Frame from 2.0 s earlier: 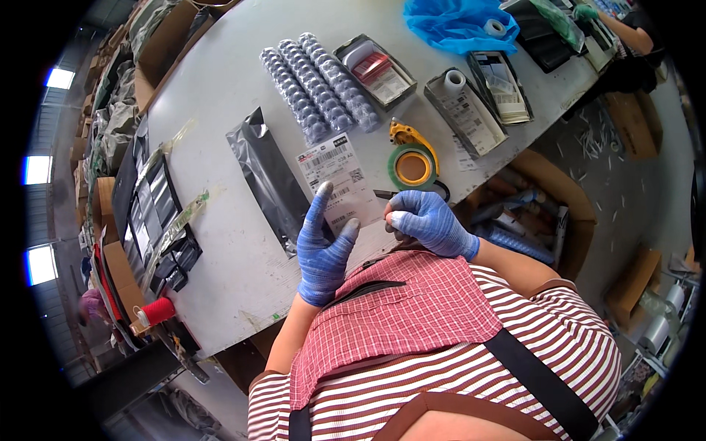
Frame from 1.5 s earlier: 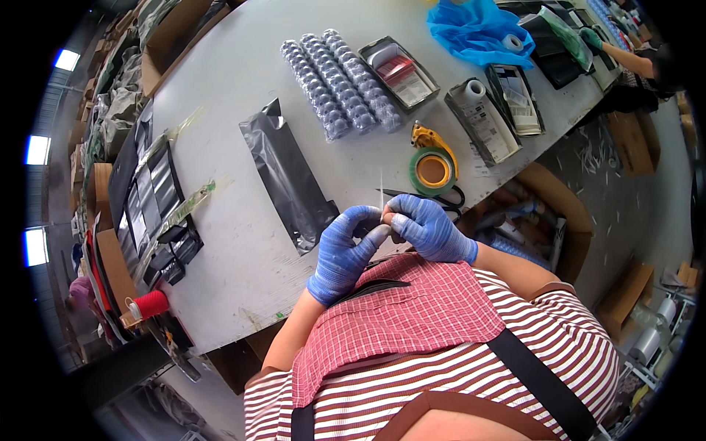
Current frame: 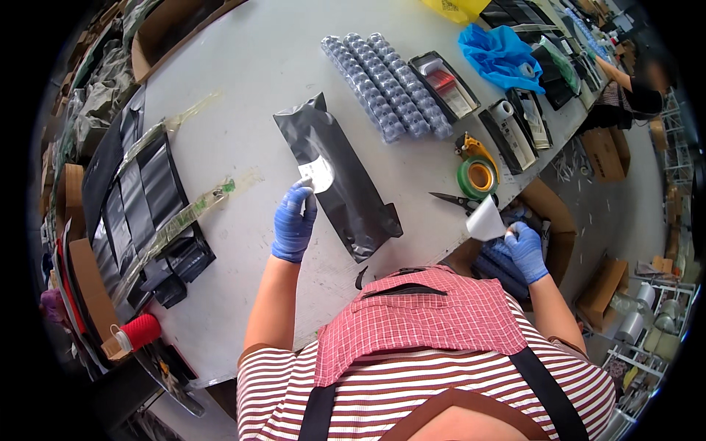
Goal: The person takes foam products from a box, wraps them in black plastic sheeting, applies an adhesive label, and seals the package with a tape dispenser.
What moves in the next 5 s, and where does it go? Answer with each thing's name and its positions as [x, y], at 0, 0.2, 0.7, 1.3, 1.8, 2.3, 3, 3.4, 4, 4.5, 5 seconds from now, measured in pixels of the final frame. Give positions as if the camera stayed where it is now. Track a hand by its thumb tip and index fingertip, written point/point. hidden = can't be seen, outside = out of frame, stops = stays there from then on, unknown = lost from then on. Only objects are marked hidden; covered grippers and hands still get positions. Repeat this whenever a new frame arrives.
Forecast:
black plastic mailer bag: [339, 179] [339, 179] [337, 179] [337, 175] [331, 197] [323, 185] [309, 178] [305, 175] [300, 169] [266, 140] hidden
white shipping label: [316, 175] [338, 173] [338, 179] [338, 188] [329, 195] [322, 186] [314, 174] [310, 167] [298, 179] [262, 139] hidden
white label backing paper: [485, 220] [484, 249] hidden hidden hidden hidden hidden hidden hidden hidden hidden
yellow tape dispenser: [477, 170] [477, 170] [477, 170] [475, 169] [444, 248] [402, 230] [403, 234] [369, 228] [380, 189] stops
black scissors: [466, 202] [466, 202] [466, 202] [466, 202] [466, 202] [466, 202] [466, 202] [465, 203] [465, 204] [465, 205] [454, 180]
left hand: [311, 194]/[310, 188] [327, 206]/[329, 193] [362, 179]/[351, 156] [364, 220]/[355, 201] [394, 242]/[405, 246] [334, 239]/[303, 221] [322, 247]/[311, 233] [306, 237]/[300, 225] [285, 227]/[269, 227] [285, 196]/[284, 188] [318, 146]/[320, 137]
right hand: [507, 232]/[508, 231] [502, 254]/[503, 254] [471, 251]/[476, 252] [476, 176]/[477, 164] [451, 260]/[446, 223] [418, 236]/[416, 211] [420, 238]/[400, 206] [384, 230]/[365, 208] [381, 168]/[372, 160] [467, 204]/[471, 179] [460, 195]/[472, 172]

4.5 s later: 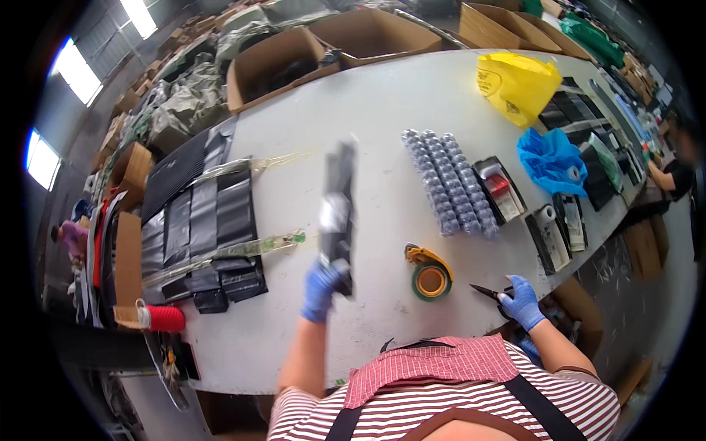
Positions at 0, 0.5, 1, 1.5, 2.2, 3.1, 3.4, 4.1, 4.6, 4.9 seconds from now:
yellow tape dispenser: [429, 273] [429, 273] [417, 277] [432, 260] [450, 263] stops
black scissors: [496, 297] [491, 273] stops
gray patterned foam roll: [431, 182] [431, 182] [418, 171] [455, 214] [424, 236] [384, 263] [385, 261] [375, 264] [409, 277] [405, 311]
black plastic mailer bag: hidden hidden hidden hidden hidden [222, 284] [226, 282] [232, 271] [312, 246] [383, 237]
left hand: [346, 264]/[345, 257] [381, 230]/[383, 222] [396, 292]/[386, 284] [398, 294]/[388, 287] [378, 290]/[371, 276] [241, 280]/[237, 268] [240, 274]/[240, 271] [221, 266]/[224, 260] [348, 303]/[347, 298] [375, 299]/[373, 294]
right hand: [498, 296]/[505, 274] [493, 287]/[507, 267] [409, 207]/[417, 191] [448, 266]/[420, 242] [434, 284]/[426, 253] [411, 300]/[416, 271] [412, 299]/[416, 270] [401, 298]/[408, 269] [429, 312]/[429, 287] [448, 342]/[444, 312]

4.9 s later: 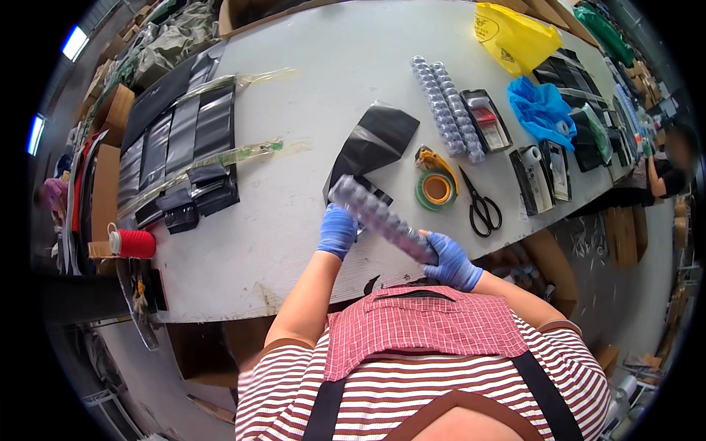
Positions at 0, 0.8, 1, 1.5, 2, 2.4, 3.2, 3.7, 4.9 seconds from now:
gray patterned foam roll: [384, 220] [399, 234] [385, 223] [367, 224] [394, 264] hidden hidden hidden hidden
black plastic mailer bag: [370, 149] [346, 148] [328, 129] [328, 120] [363, 179] [350, 137] [333, 157] stops
small white packet: hidden hidden hidden hidden hidden hidden [546, 181] [551, 166] hidden
left hand: [353, 212]/[353, 207] [339, 204]/[312, 194] [336, 194]/[327, 181] [325, 183]/[323, 170] [365, 254]/[366, 251] [354, 202]/[353, 200] [327, 225]/[324, 221] [334, 223]/[328, 224] [333, 231]/[328, 228]
right hand: [426, 265]/[424, 230] [415, 263]/[409, 243] [403, 257]/[407, 227] [362, 182]/[370, 157] [403, 246]/[404, 244] [390, 211]/[389, 216] [550, 179]/[550, 178] [556, 174]/[555, 174] [482, 136]/[481, 136]

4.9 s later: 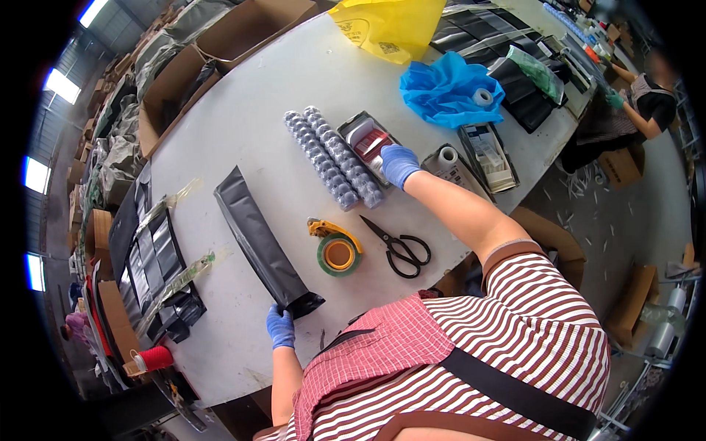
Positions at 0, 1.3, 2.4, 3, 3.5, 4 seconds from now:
black plastic mailer bag: [264, 245] [257, 257] [257, 256] [260, 253] [253, 255] [255, 261]
left hand: [285, 308]/[282, 306] [289, 293]/[296, 294] [291, 297]/[297, 295] [291, 299]/[296, 298] [291, 302]/[295, 287] [286, 309]/[284, 307]
right hand: [384, 161]/[385, 159] [309, 304]/[304, 297] [317, 316]/[315, 311] [339, 324]/[339, 318] [357, 301]/[346, 292] [310, 292]/[318, 294]

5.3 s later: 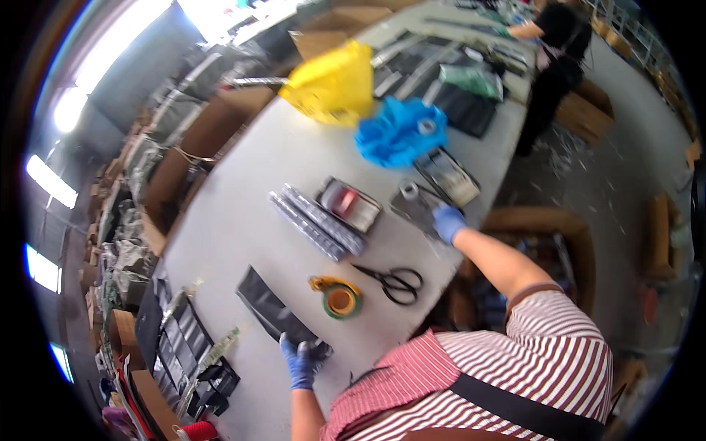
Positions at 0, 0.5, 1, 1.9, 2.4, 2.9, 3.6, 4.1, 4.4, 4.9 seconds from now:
black plastic mailer bag: [280, 318] [267, 328] [267, 328] [267, 328] [267, 328] [267, 328] [267, 328] [267, 328] [267, 328] [277, 333]
white shipping label: hidden hidden [344, 297] [281, 339] [279, 340] [314, 341] [337, 343] [266, 318] [281, 317] [281, 329]
white label backing paper: hidden hidden hidden hidden hidden hidden [352, 322] [454, 304] [478, 324] hidden
left hand: [296, 353]/[274, 340] [252, 345]/[237, 331] [333, 337]/[321, 316] [297, 358]/[294, 347] [296, 357]/[294, 347] [322, 358]/[317, 349] [313, 350]/[319, 351] [268, 341]/[265, 338] [288, 341]/[282, 331] [308, 344]/[298, 328]
right hand: [429, 221]/[429, 218] [427, 219]/[428, 215] [352, 294]/[349, 292] [326, 351]/[324, 351] [324, 354]/[324, 354] [322, 352]/[322, 352] [363, 349]/[365, 341] [463, 304]/[468, 300] [476, 316]/[484, 311] [375, 305]/[379, 292]

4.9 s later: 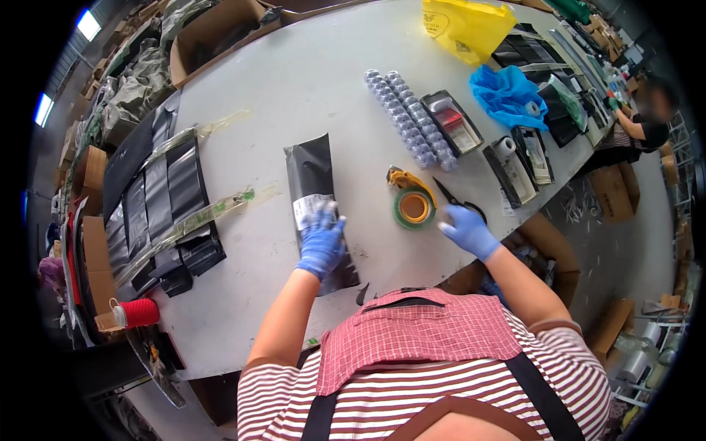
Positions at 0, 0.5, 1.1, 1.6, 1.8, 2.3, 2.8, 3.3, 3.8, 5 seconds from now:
yellow tape dispenser: [411, 200] [401, 215] [397, 283] [392, 263] [389, 262] [365, 258] [334, 257] [370, 215] [373, 224] [355, 215]
black plastic mailer bag: [319, 212] [318, 224] [314, 230] [314, 230] [312, 224] [290, 213] [286, 212] [280, 209] [254, 143] hidden
white shipping label: [313, 209] [317, 222] [312, 223] [312, 223] [312, 222] [300, 209] [291, 197] [280, 209] [248, 138] hidden
left hand: [339, 239]/[336, 215] [350, 240]/[355, 241] [369, 284]/[376, 291] [309, 270]/[297, 265] [337, 281]/[309, 258] [303, 276]/[293, 261] [292, 266]/[293, 255] [277, 266]/[259, 267] [248, 192]/[252, 193] [333, 228]/[328, 225]
right hand: [440, 227]/[446, 217] [411, 220]/[409, 208] [414, 295]/[403, 262] [408, 276]/[404, 249] [402, 275]/[398, 249] [384, 272]/[362, 241] [346, 263]/[330, 244] [364, 210]/[359, 207] [417, 236]/[417, 224] [385, 168]/[386, 169]

